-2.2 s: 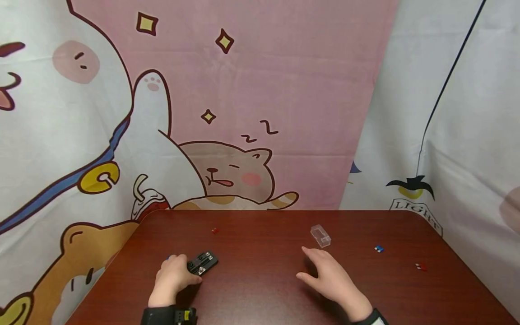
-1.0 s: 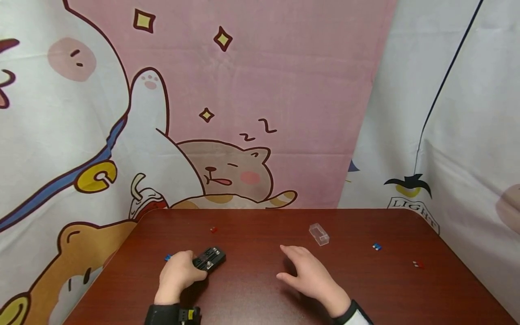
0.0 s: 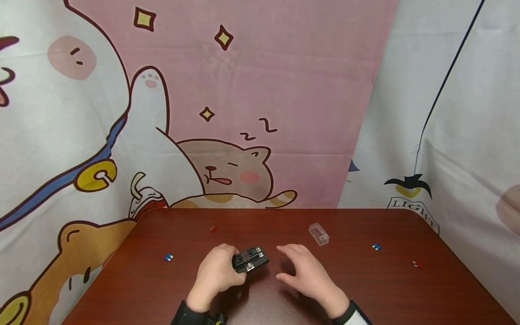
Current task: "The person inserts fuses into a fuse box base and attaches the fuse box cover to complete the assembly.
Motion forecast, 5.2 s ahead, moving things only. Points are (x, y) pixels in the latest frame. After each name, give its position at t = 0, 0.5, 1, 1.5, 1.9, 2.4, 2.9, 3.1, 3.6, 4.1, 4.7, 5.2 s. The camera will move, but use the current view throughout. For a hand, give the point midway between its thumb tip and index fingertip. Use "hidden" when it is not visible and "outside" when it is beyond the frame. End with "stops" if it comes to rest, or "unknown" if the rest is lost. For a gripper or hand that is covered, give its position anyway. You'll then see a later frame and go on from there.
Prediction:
black fuse box base: (248, 261) (259, 268) (267, 274) (278, 273) (285, 269) (290, 266) (292, 267) (292, 269) stops
left hand: (239, 272) (250, 278) (258, 284) (267, 281) (276, 277) (281, 273) (282, 275) (282, 276) (282, 279) (282, 280) (276, 278) (276, 279)
right hand: (276, 265) (276, 269) (278, 277) (287, 276) (294, 274) (300, 272) (302, 273) stops

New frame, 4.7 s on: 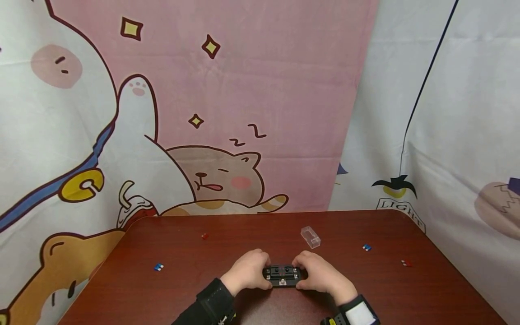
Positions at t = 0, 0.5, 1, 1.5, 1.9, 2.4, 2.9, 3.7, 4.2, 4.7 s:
right hand: (294, 282) (294, 279) (308, 265) (330, 252) (345, 247) (358, 246) (367, 243) (371, 249) stops

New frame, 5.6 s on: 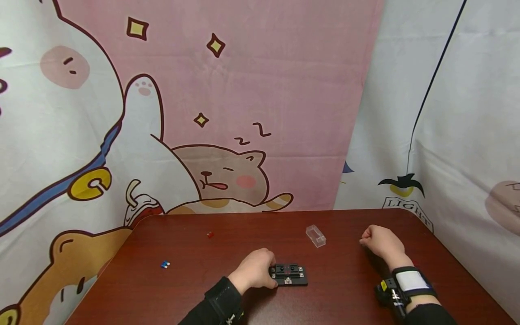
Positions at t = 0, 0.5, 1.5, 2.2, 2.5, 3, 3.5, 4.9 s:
right hand: (366, 244) (344, 243) (302, 252) (284, 261) (280, 263) (278, 266) stops

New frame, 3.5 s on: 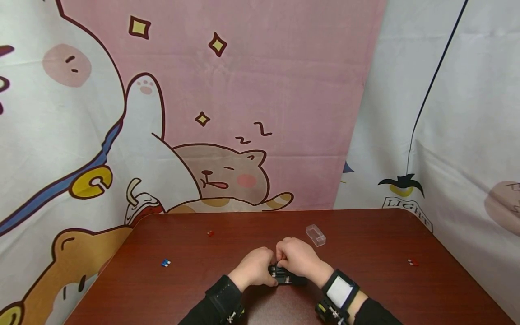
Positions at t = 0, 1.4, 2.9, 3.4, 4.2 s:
right hand: (278, 267) (277, 268) (324, 251) (352, 250) (388, 248)

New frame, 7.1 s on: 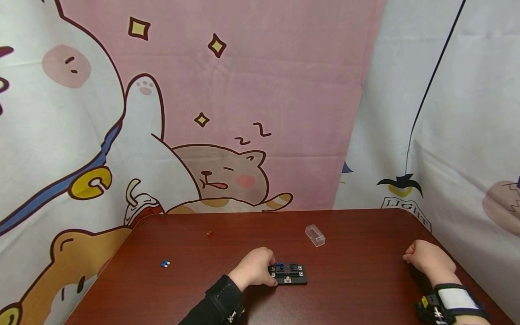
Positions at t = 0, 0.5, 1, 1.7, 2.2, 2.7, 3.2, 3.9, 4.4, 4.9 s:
red blade fuse: (408, 262) (391, 255) (374, 252) hidden hidden hidden hidden hidden hidden hidden
right hand: (411, 263) (394, 254) (377, 251) (350, 251) (333, 252) (318, 255) (304, 259) (292, 261) (290, 264) (290, 266)

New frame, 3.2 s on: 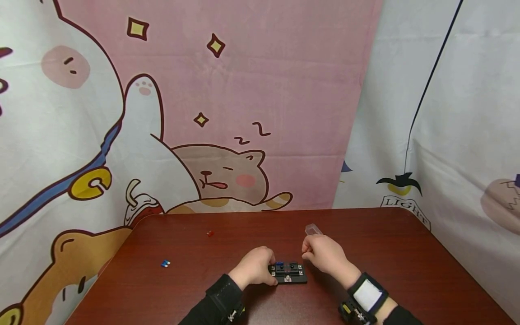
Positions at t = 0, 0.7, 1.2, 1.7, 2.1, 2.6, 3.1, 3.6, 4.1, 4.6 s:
right hand: (304, 258) (292, 260) (290, 263) (290, 265) stops

